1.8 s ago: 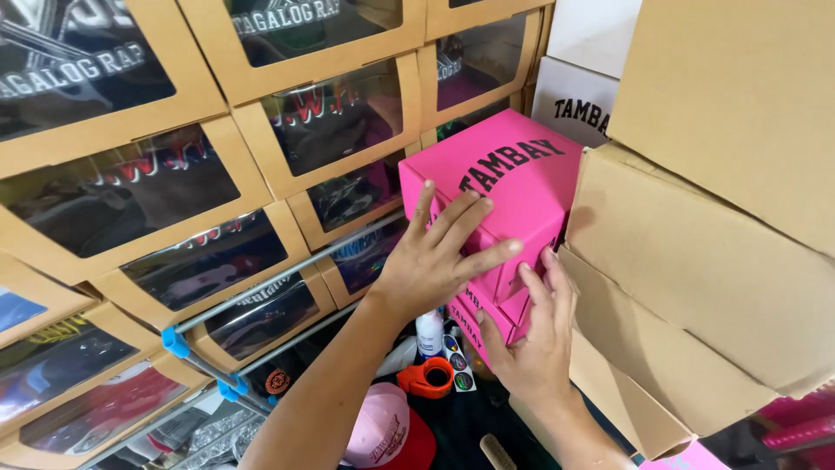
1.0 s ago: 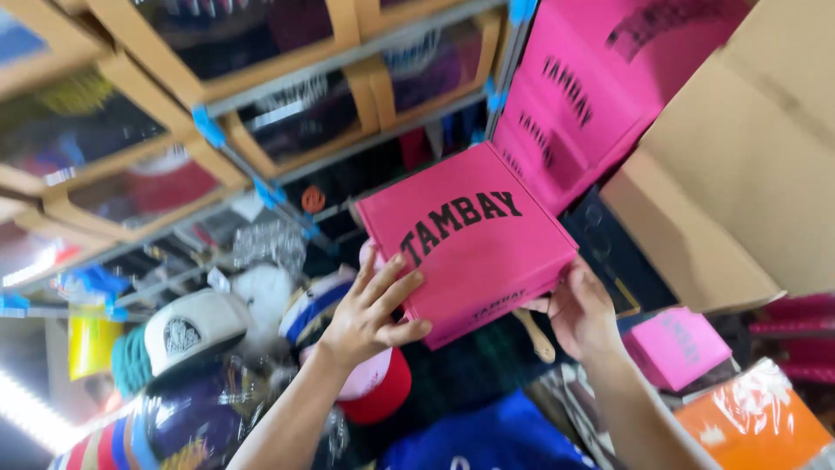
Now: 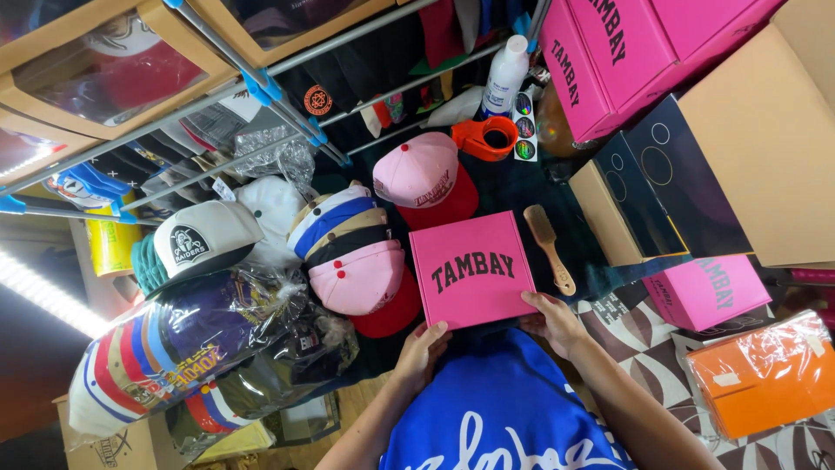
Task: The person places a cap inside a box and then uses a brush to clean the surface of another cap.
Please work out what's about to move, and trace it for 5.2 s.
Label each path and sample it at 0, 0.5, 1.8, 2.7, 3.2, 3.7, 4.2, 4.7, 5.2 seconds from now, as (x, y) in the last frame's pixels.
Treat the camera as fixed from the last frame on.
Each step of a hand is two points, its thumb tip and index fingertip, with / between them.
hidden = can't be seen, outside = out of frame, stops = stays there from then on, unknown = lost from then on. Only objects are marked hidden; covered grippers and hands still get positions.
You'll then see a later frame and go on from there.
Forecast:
pink TAMBAY cardboard box: (472, 270) (473, 286) (476, 293) (442, 287) (449, 265) (455, 233) (437, 203) (445, 236) (428, 152)
pink cap with red brim: (424, 180) (424, 180) (424, 180) (424, 180) (424, 180) (424, 180) (408, 168) (614, 104) (470, 233)
left hand: (441, 322)/(442, 315) (443, 328)/(430, 363) (437, 320)/(434, 322) (387, 167)/(385, 161) (387, 193)/(397, 196) (401, 322)/(411, 313) (389, 322)/(412, 318) (351, 192)/(372, 199) (359, 109)/(375, 131)
right hand: (525, 294)/(517, 295) (529, 309)/(528, 336) (517, 339)/(521, 298) (495, 355)/(490, 355) (502, 353)/(498, 343) (492, 204)/(486, 201) (449, 193)/(451, 187) (714, 192)/(732, 255) (527, 293)/(522, 282)

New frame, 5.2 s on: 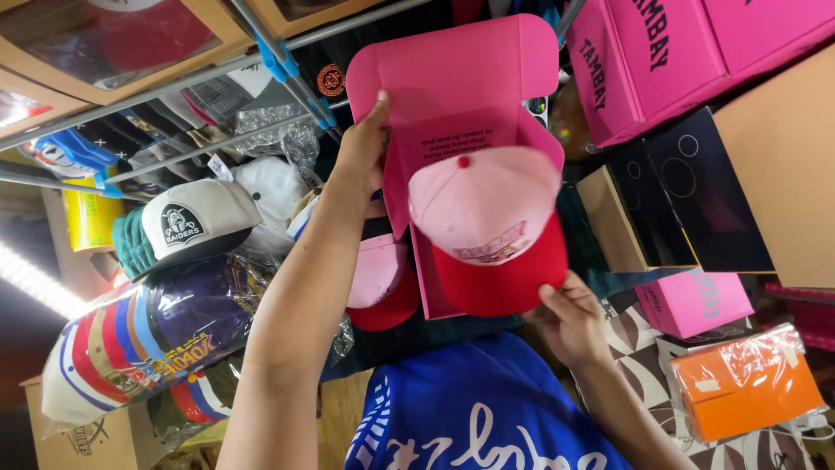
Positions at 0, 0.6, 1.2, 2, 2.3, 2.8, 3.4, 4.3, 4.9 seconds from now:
pink TAMBAY cardboard box: (457, 137) (492, 150) (481, 172) (466, 184) (466, 184) (466, 184) (466, 184) (492, 264) (471, 217)
pink cap with red brim: (488, 225) (483, 239) (476, 241) (469, 248) (469, 245) (468, 251) (478, 242) hidden hidden
left hand: (388, 86)/(399, 110) (468, 271)/(421, 223) (464, 292)/(419, 238) (471, 288)/(423, 236) (469, 288)/(426, 235) (474, 289)/(455, 223) (471, 268)/(442, 240) (431, 273)/(403, 239) (426, 244)/(406, 210)
right hand: (543, 289)/(538, 277) (527, 293)/(524, 249) (514, 284)/(527, 243) (495, 286)/(508, 260) (489, 288)/(505, 259) (476, 272)/(466, 208) (526, 225)/(542, 226) (540, 274)/(548, 218) (522, 193)/(513, 165)

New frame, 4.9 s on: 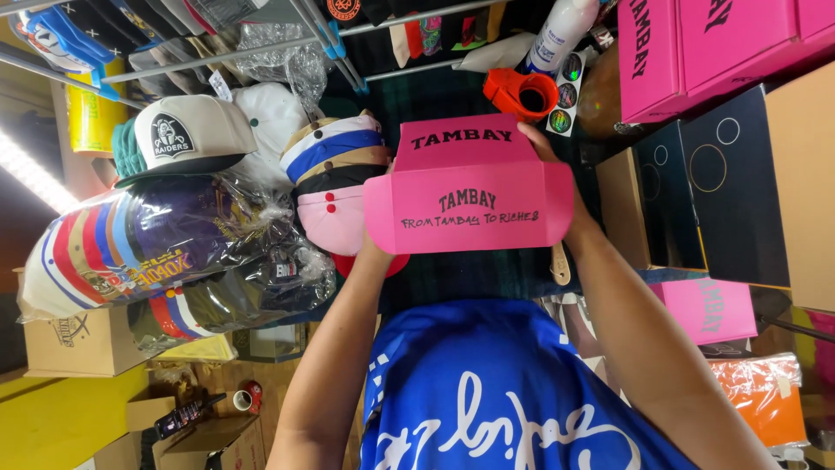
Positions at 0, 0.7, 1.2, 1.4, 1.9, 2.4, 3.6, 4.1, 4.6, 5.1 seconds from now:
pink TAMBAY cardboard box: (467, 183) (466, 163) (469, 203) (467, 205) (468, 184) (460, 155) (448, 135) (456, 149) stops
left hand: (415, 204)/(400, 164) (414, 149)/(404, 124) (433, 217)/(417, 181) (441, 223)/(425, 183) (418, 208)/(401, 156) (405, 148)/(375, 115) (392, 122)/(379, 123) (416, 193)/(395, 102) (424, 193)/(402, 117) (402, 167)/(397, 132)
right hand: (530, 167)/(528, 136) (514, 113)/(523, 105) (504, 203)/(507, 163) (510, 207)/(508, 180) (502, 197)/(510, 135) (491, 137)/(519, 84) (506, 123)/(497, 83) (502, 211)/(504, 95) (513, 192)/(506, 101) (505, 157)/(512, 99)

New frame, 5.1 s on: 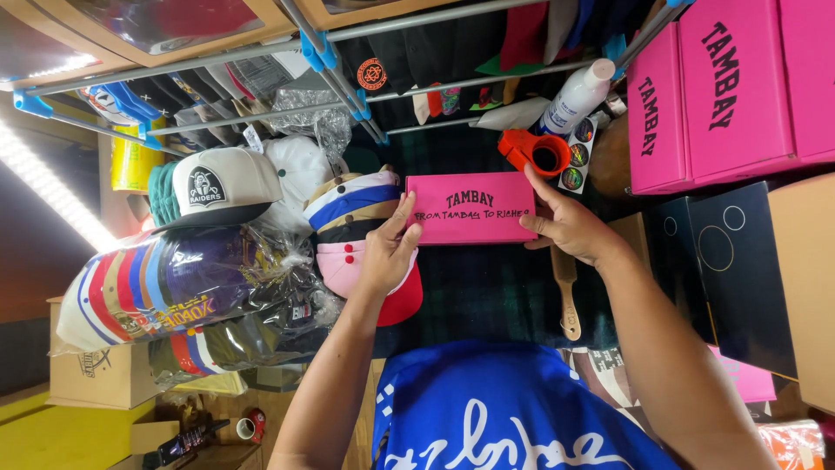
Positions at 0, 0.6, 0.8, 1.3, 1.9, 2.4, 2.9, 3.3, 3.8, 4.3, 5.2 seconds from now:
pink TAMBAY cardboard box: (470, 209) (481, 226) (484, 229) (479, 260) (490, 290) (443, 330) outside outside outside outside (727, 403)
pink cap with red brim: (359, 275) (359, 275) (359, 275) (359, 275) (359, 275) (359, 275) (359, 275) (359, 275) (359, 275) (359, 275) (393, 266)
left hand: (419, 226)/(416, 192) (436, 242)/(410, 197) (433, 279)/(417, 253) (458, 308)/(417, 263) (438, 316)/(427, 278) (404, 308)/(411, 278) (517, 393)/(536, 352) (681, 458)/(680, 424) (587, 398)/(587, 373) (589, 395)/(592, 369) (375, 332)/(366, 306)
right hand: (518, 221)/(525, 166) (507, 248)/(523, 168) (517, 270)/(539, 204) (514, 311)/(535, 269) (527, 312)/(538, 281) (502, 349)/(528, 309) outside/(597, 444) outside (768, 429)/(772, 419) (775, 425)/(759, 436) (432, 313)/(442, 297)

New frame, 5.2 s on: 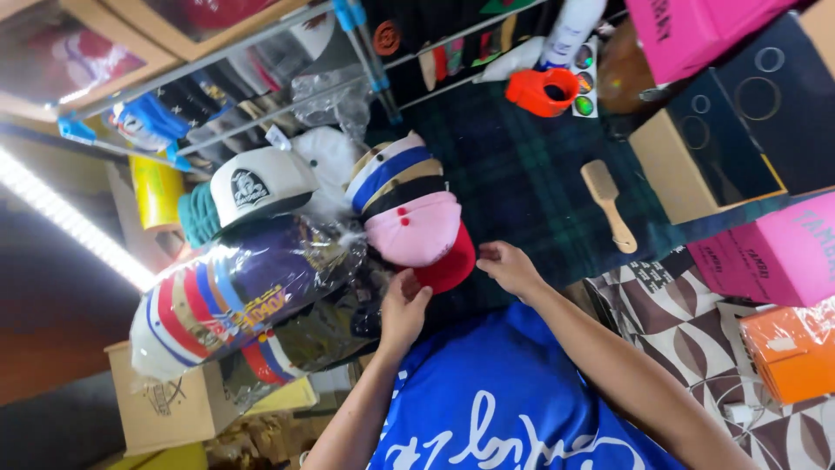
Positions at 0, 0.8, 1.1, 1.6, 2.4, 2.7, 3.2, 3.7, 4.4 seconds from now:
pink cap with red brim: (420, 238) (463, 230) (458, 183) (441, 152) (423, 144) (423, 153) (421, 169) (413, 146) (419, 138)
wooden brush: (608, 205) (608, 205) (608, 205) (603, 188) (485, 188) (531, 168) (562, 161) (408, 147) (432, 156)
left hand: (429, 286)/(411, 269) (443, 300)/(433, 298) (468, 216)/(460, 197) (418, 174)/(439, 138) (351, 188)/(400, 147) (356, 196)/(403, 157) (385, 192)/(405, 156) (498, 222)/(461, 171) (437, 212)/(450, 140)
right hand: (474, 262)/(478, 248) (517, 229)/(511, 224) (518, 203)/(510, 206) (602, 208)/(617, 169) (486, 202)/(495, 176) (544, 186)/(550, 160) (576, 179)/(584, 150) (426, 159)/(405, 140) (448, 161)/(434, 143)

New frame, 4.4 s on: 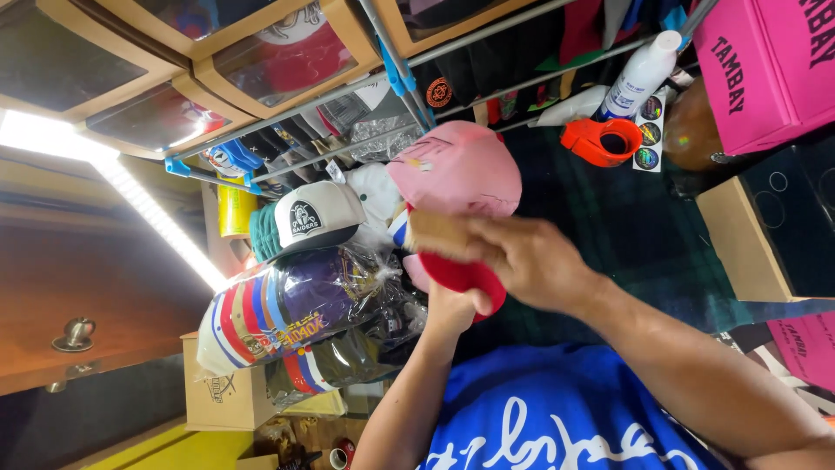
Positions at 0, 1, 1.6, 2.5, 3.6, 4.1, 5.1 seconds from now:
pink cap with red brim: (457, 196) (458, 169) (455, 168) (456, 197) (457, 213) (470, 227) (477, 213)
wooden brush: (451, 238) (585, 240) (490, 362) (590, 205) (568, 143) (541, 170) (623, 244)
left hand: (439, 305)/(466, 230) (362, 274)/(408, 206) (358, 256)/(408, 200) (379, 264)/(412, 220) (458, 290)/(460, 244) (449, 310)/(468, 272) (468, 269)/(476, 226)
right hand: (464, 246)/(455, 225) (608, 264)/(614, 217) (519, 367)/(504, 327) (598, 224)/(620, 199) (590, 159)/(598, 141) (559, 164)/(550, 173) (560, 273)/(559, 239)

